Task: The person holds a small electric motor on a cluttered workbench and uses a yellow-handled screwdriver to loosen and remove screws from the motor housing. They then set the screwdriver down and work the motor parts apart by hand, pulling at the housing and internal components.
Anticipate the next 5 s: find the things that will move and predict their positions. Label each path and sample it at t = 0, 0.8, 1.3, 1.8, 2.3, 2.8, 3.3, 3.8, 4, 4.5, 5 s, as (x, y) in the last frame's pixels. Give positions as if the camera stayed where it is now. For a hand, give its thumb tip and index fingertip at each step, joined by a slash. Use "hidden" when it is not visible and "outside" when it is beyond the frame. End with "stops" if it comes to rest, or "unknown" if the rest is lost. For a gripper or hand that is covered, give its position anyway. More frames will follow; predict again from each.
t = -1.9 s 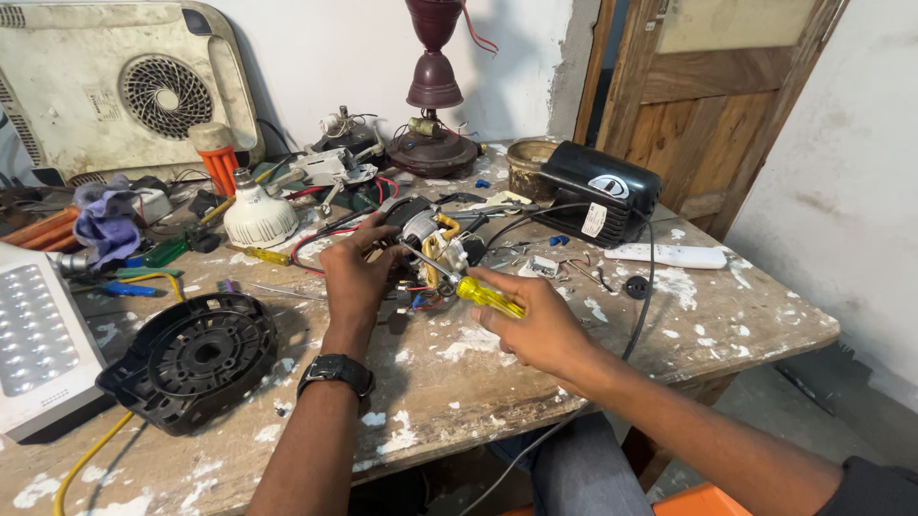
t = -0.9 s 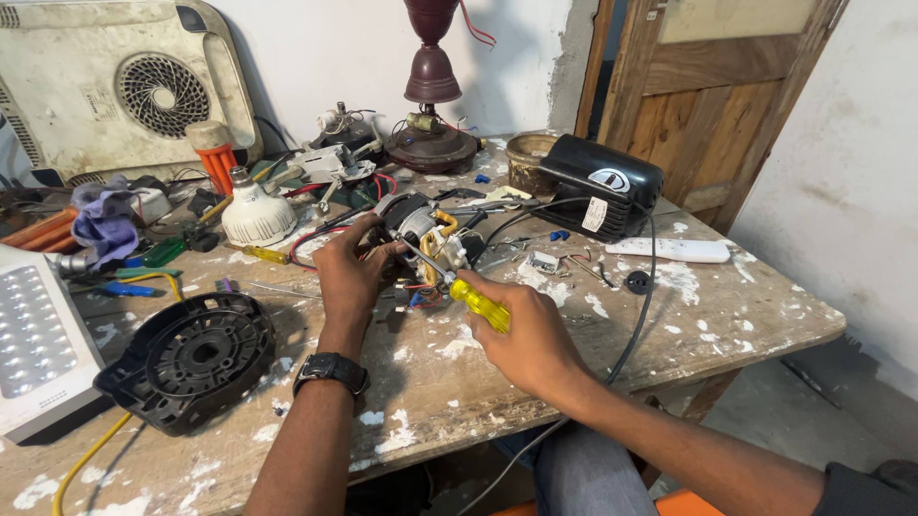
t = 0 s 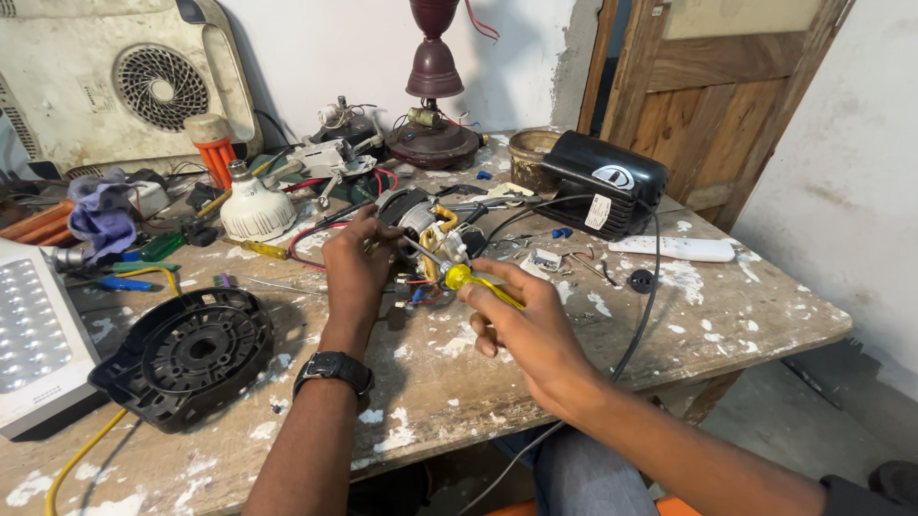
yellow-handled screwdriver: (459, 277) (450, 292) (458, 283) (467, 286) (468, 278) (468, 272) (476, 261) (465, 266) (470, 277) (476, 266) (455, 283)
left hand: (391, 245)/(397, 229) (419, 254)/(374, 209) (418, 246)/(376, 205) (414, 243)/(385, 216) (415, 246)/(386, 219) (418, 242)/(388, 225) (423, 245)/(383, 219) (423, 242)/(380, 211) (422, 244)/(386, 219) (414, 246)/(382, 200) (394, 245)/(399, 232)
right hand: (468, 294)/(466, 268) (454, 309)/(464, 324) (462, 289)/(462, 311) (472, 299)/(458, 305) (469, 297)/(463, 289) (480, 296)/(474, 261) (511, 269)/(465, 247) (492, 284)/(459, 268) (492, 311)/(467, 295) (486, 288)/(490, 261) (476, 298)/(475, 270)

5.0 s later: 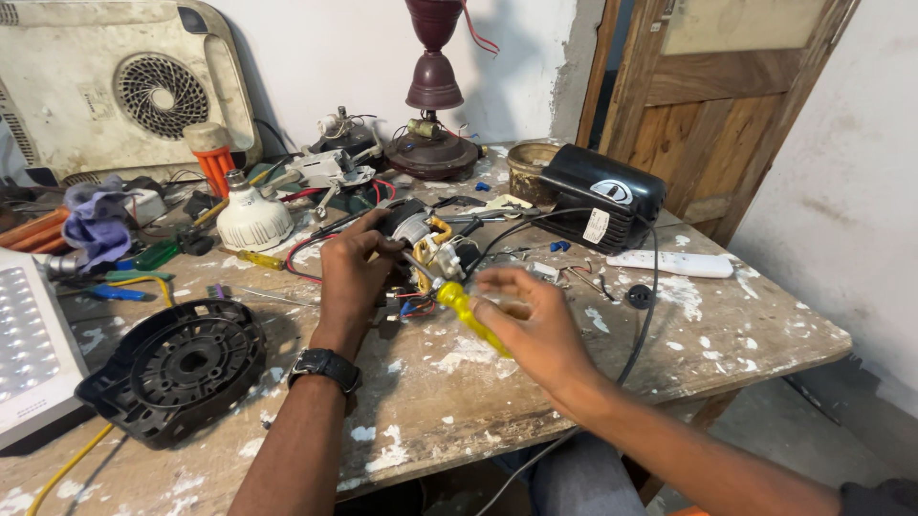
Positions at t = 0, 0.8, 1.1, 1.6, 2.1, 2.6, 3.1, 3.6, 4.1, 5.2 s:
yellow-handled screwdriver: (452, 295) (448, 302) (458, 296) (473, 277) (476, 276) (471, 270) (456, 289) (462, 283) (472, 286) (466, 280)
left hand: (392, 255)/(396, 243) (411, 253)/(373, 208) (413, 257)/(370, 214) (415, 255)/(374, 224) (417, 254)/(376, 228) (400, 253)/(398, 241) (402, 251)/(398, 232) (410, 257)/(371, 208) (416, 256)/(379, 209) (400, 251)/(407, 237)
right hand: (473, 311)/(473, 283) (464, 303)/(445, 326) (469, 294)/(457, 322) (485, 295)/(488, 280) (509, 289)/(484, 260) (487, 294)/(477, 259) (465, 286)/(463, 305) (479, 281)/(462, 307) (484, 285)/(470, 309) (509, 292)/(477, 262)

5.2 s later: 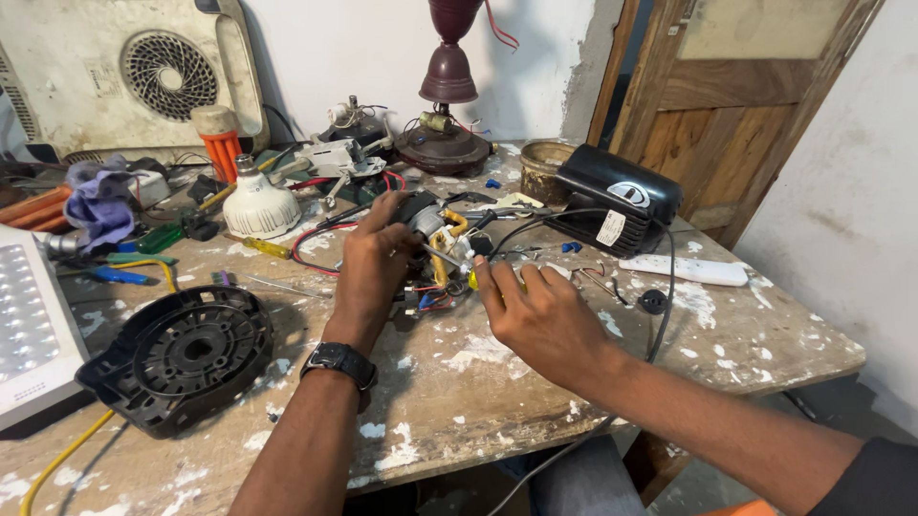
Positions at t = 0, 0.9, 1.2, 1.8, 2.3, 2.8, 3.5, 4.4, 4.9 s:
left hand: (407, 245)/(415, 231) (417, 248)/(378, 205) (418, 248)/(392, 229) (412, 247)/(382, 218) (402, 246)/(398, 230) (410, 250)/(371, 216) (418, 241)/(391, 237) (423, 249)/(368, 203) (423, 249)/(395, 223)
right hand: (518, 292)/(486, 260) (475, 295)/(468, 318) (472, 301)/(477, 307) (500, 299)/(475, 273) (476, 306)/(473, 277) (472, 284)/(456, 311) (491, 311)/(497, 276) (496, 288)/(488, 277) (505, 266)/(480, 301)

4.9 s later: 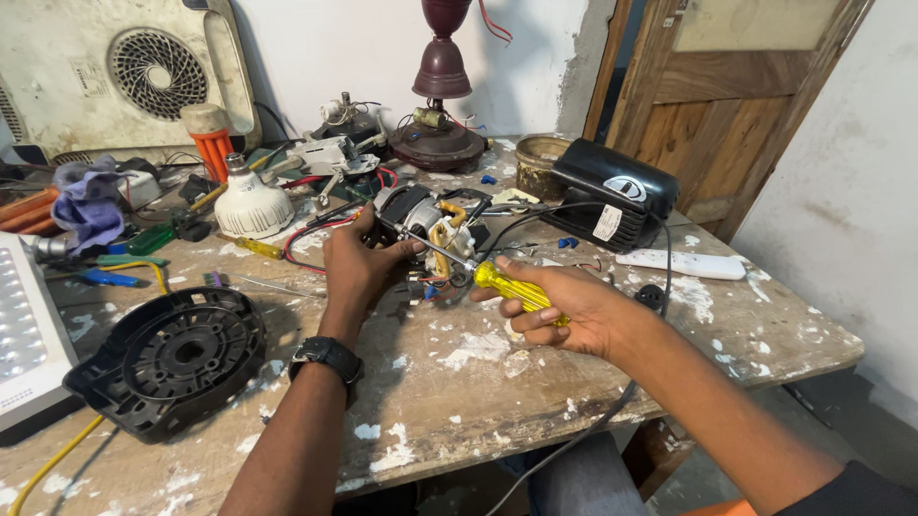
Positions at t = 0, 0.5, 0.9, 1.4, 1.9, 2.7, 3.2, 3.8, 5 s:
right hand: (501, 263)/(477, 298) (485, 288)/(477, 313) (494, 305)/(494, 293) (497, 290)/(498, 260) (492, 285)/(491, 255) (491, 271)/(494, 299) (520, 309)/(482, 274) (485, 298)/(479, 260) (500, 291)/(480, 267)

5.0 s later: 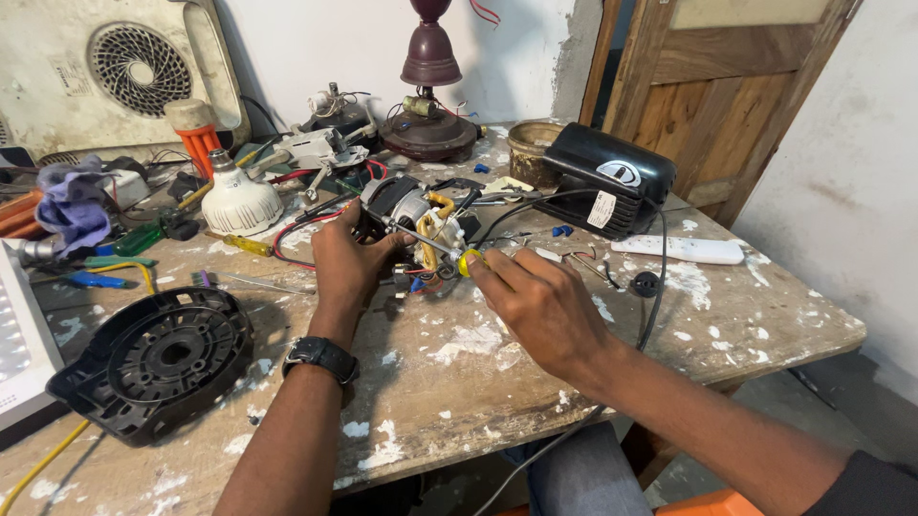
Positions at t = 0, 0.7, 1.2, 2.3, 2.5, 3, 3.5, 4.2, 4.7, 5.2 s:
left hand: (413, 239)/(368, 210) (393, 238)/(396, 220) (412, 241)/(368, 227) (411, 241)/(372, 228) (413, 239)/(369, 218) stops
right hand: (495, 282)/(474, 258) (504, 265)/(485, 273) (492, 269)/(476, 303) (528, 270)/(491, 234) (491, 290)/(490, 237) (499, 299)/(503, 271) (502, 284)/(503, 267) (502, 290)/(501, 272) stops

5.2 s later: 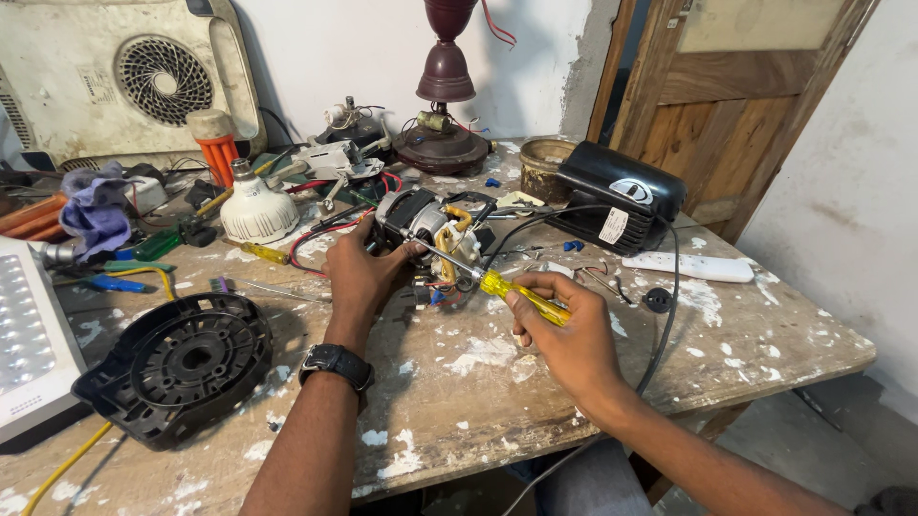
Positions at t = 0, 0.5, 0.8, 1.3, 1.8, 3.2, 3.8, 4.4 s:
right hand: (510, 300)/(508, 290) (511, 306)/(518, 261) (499, 322)/(499, 278) (503, 304)/(500, 277) (498, 283)/(505, 276) (516, 307)/(492, 296) (512, 293)/(497, 319) (506, 308)/(505, 270)

